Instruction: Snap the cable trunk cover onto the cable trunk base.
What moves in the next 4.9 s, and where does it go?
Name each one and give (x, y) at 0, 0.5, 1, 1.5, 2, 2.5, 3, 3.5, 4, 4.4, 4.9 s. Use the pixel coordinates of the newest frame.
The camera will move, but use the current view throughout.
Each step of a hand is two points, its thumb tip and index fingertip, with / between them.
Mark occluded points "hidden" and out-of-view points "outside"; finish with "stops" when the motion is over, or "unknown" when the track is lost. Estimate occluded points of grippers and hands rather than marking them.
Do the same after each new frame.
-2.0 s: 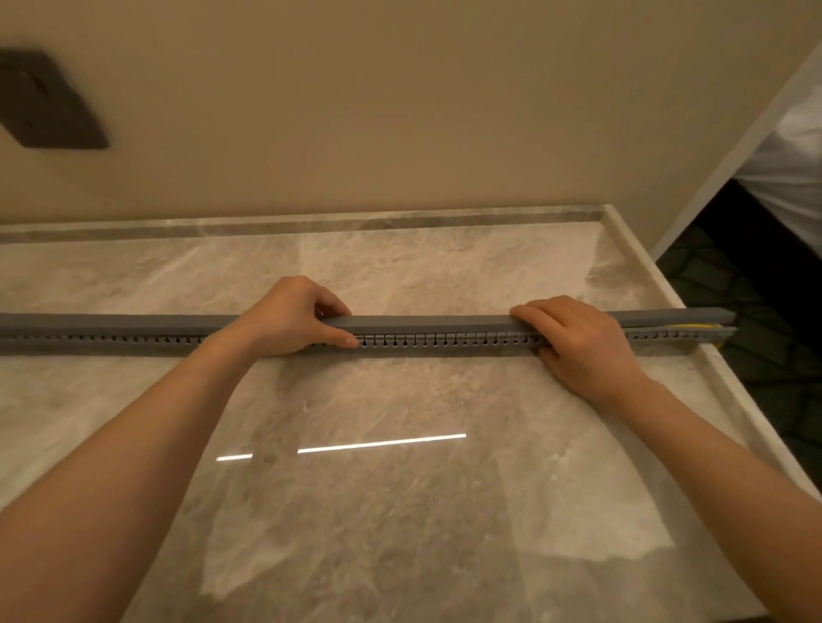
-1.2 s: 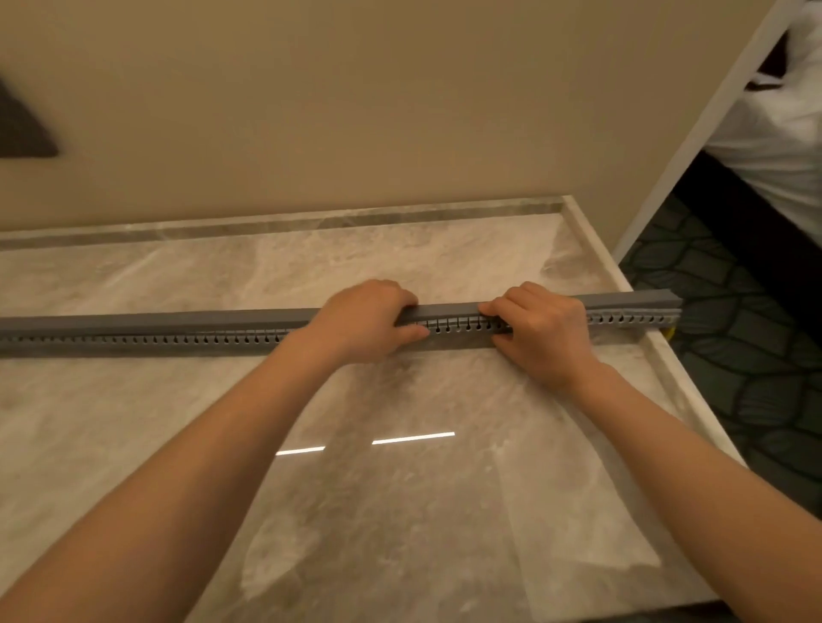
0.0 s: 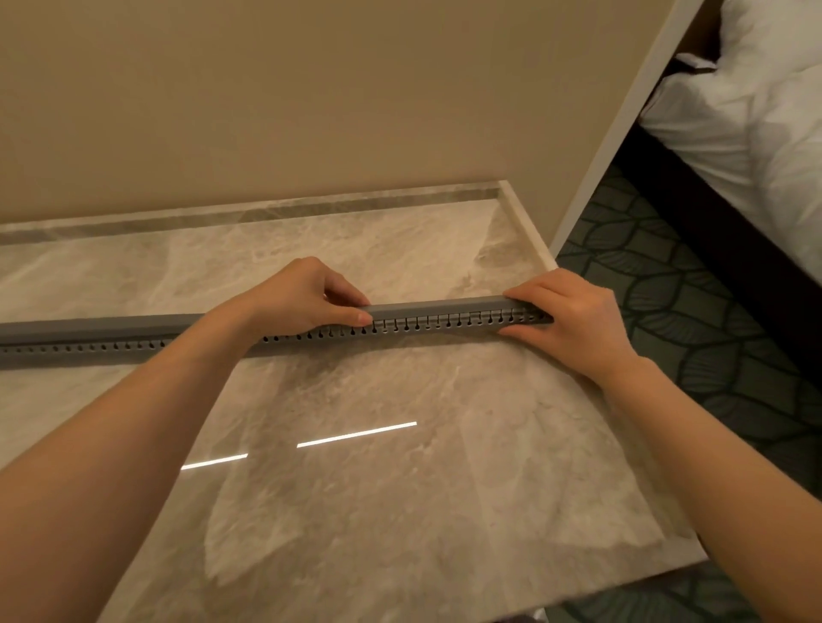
grey cable trunk cover: (270, 319) (278, 324) (269, 321) (314, 312) (315, 313) (318, 313) (365, 305) (339, 309) (368, 300) (365, 298) (355, 297)
grey slotted cable trunk base: (276, 339) (282, 346) (247, 342) (309, 330) (290, 332) (289, 330) (390, 322) (312, 325) (367, 315) (364, 311) (354, 310)
left hand: (370, 318)/(374, 311) (371, 320)/(374, 314) (428, 312)/(401, 320) (498, 309)/(476, 303) (493, 313)/(470, 309) (490, 311)/(473, 312) (489, 308)/(485, 312) (493, 308)/(491, 302) (505, 313)/(502, 287) (513, 307)/(503, 284) (515, 301)/(501, 284)
right hand: (503, 323)/(514, 293) (501, 327)/(508, 295) (499, 326)/(506, 294) (514, 324)/(514, 291) (578, 319)/(578, 292) (571, 312)/(571, 290) (586, 309)/(579, 284) (591, 302)/(585, 289) (585, 301)/(582, 279) (587, 299)/(569, 277) (572, 299)/(563, 281)

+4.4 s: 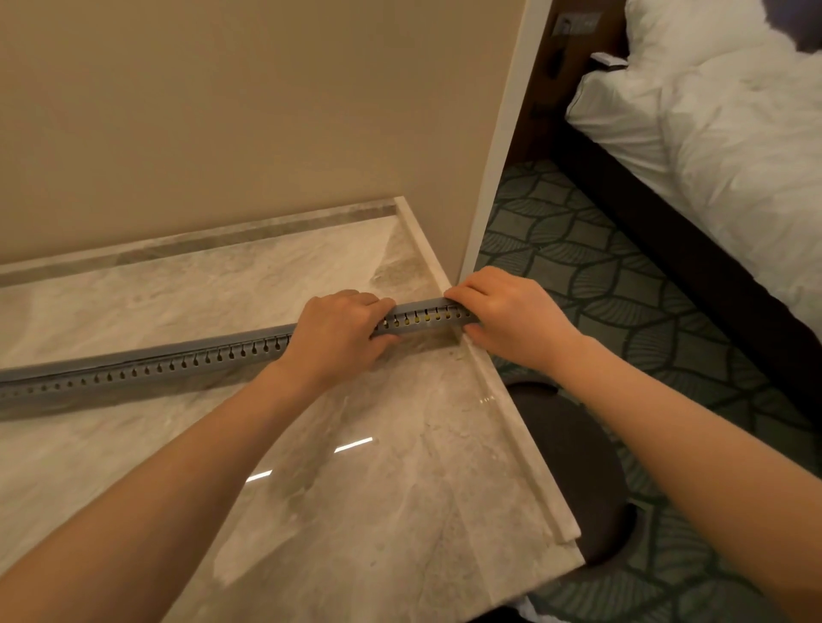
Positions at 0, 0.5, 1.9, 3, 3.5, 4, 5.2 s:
grey cable trunk cover: (238, 339) (227, 339) (212, 339) (230, 336) (221, 342) (199, 337) (174, 224)
grey slotted cable trunk base: (238, 353) (228, 353) (212, 356) (228, 352) (215, 358) (204, 353) (179, 240)
yellow cables: (494, 345) (494, 345) (494, 345) (494, 345) (482, 327) (472, 312) (418, 210)
left hand: (399, 329)/(390, 307) (401, 323)/(389, 307) (364, 318)/(362, 317) (374, 324)/(366, 313) (366, 333)/(355, 310) (181, 363)/(195, 331) (83, 260)/(111, 244)
right hand: (471, 314)/(453, 293) (459, 315)/(449, 298) (422, 320)/(421, 308) (484, 317)/(473, 291) (390, 333)/(378, 310) (294, 336)/(282, 317) (272, 241)/(281, 206)

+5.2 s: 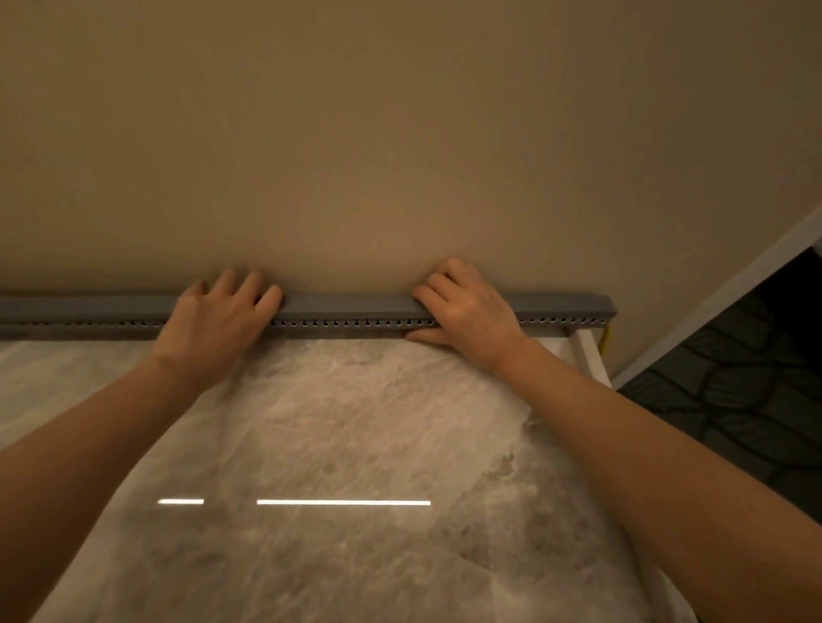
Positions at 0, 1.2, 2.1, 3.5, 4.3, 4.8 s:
grey cable trunk cover: (315, 306) (288, 303) outside outside outside (15, 284)
grey slotted cable trunk base: (315, 325) (292, 322) outside outside outside (18, 301)
yellow cables: (605, 338) (603, 331) outside stops
left hand: (213, 319)/(245, 304) (250, 320)/(256, 276) outside outside outside outside
right hand: (411, 333)/(432, 295) (411, 325)/(415, 298) outside outside outside outside

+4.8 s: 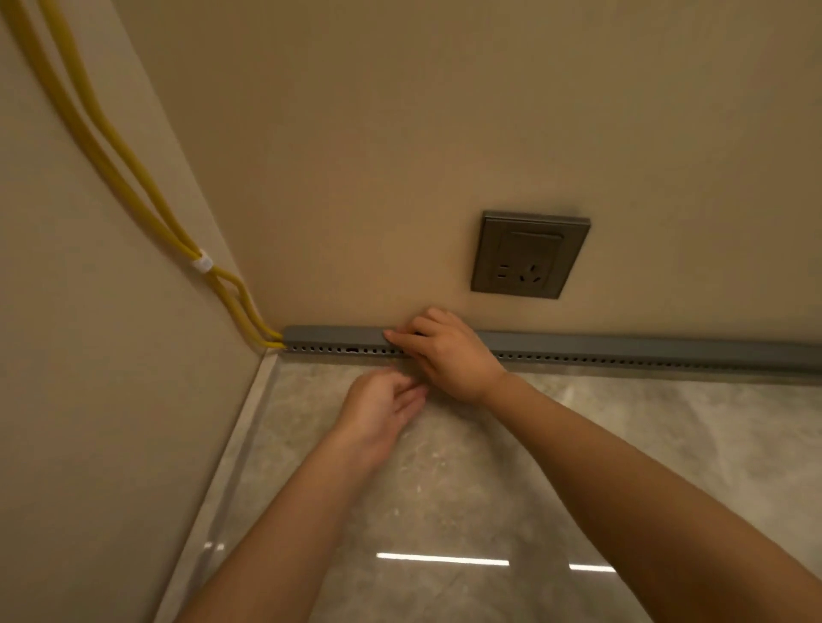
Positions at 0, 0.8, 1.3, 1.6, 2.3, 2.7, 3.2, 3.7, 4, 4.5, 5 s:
grey cable trunk cover: (552, 343) (598, 346) (597, 344) (599, 346) (516, 344) (506, 343) (495, 343) (485, 342) (477, 341) (585, 349) (647, 353)
grey slotted cable trunk base: (552, 358) (598, 361) (597, 361) (599, 362) (518, 359) (507, 359) (496, 358) (489, 356) (478, 355) (583, 363) (643, 369)
yellow cables: (141, 199) (141, 199) (141, 199) (141, 199) (97, 144) (135, 182) (172, 197) (157, 204) stops
left hand: (414, 387)/(421, 364) (441, 338)/(420, 347) (433, 329)/(417, 347) (374, 352)/(376, 337) (249, 308)/(249, 304) (272, 329)/(269, 327) (275, 332)/(276, 333) (343, 371)/(341, 326) (329, 377)/(329, 329) (377, 378)/(350, 324) (586, 413)/(566, 394)
right hand: (411, 349)/(391, 332) (723, 351)/(659, 366) (721, 300)/(659, 351) (673, 322)/(639, 354) (405, 384)/(385, 337) (433, 382)/(414, 339) (434, 372)/(412, 340) (433, 370)/(408, 339) (415, 374)/(390, 339) (436, 395)/(415, 335) (608, 432)/(586, 403)

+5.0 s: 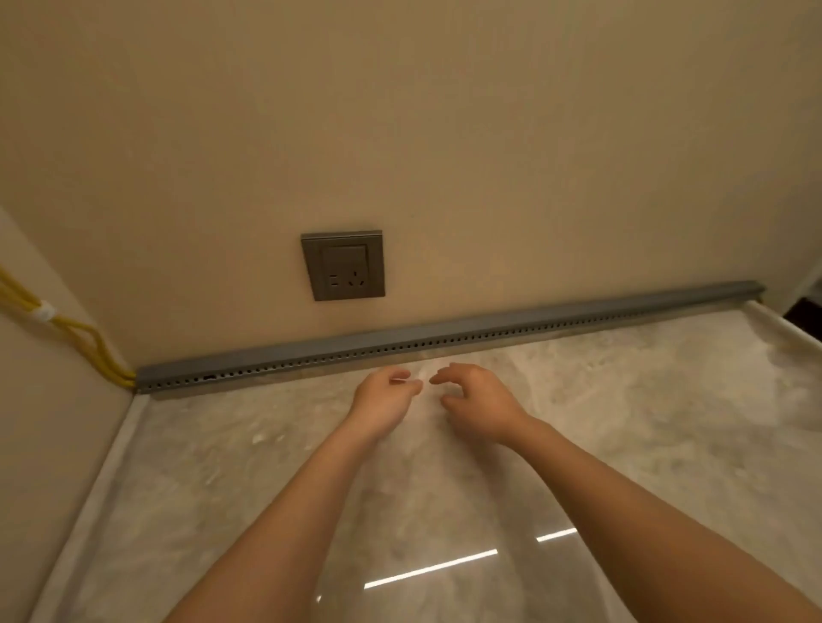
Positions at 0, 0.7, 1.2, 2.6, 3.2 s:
grey cable trunk cover: (462, 326) (506, 320) (529, 317) (616, 304) (616, 305)
grey slotted cable trunk base: (462, 339) (509, 334) (530, 328) (614, 316) (615, 317)
left hand: (420, 380)/(411, 371) (500, 324)/(494, 351) (490, 320)/(498, 328) (611, 302)/(636, 320) (609, 301)/(625, 321)
right hand: (446, 393)/(430, 376) (610, 302)/(590, 323) (607, 284)/(585, 307) (740, 298)/(751, 279) (735, 307)/(750, 278)

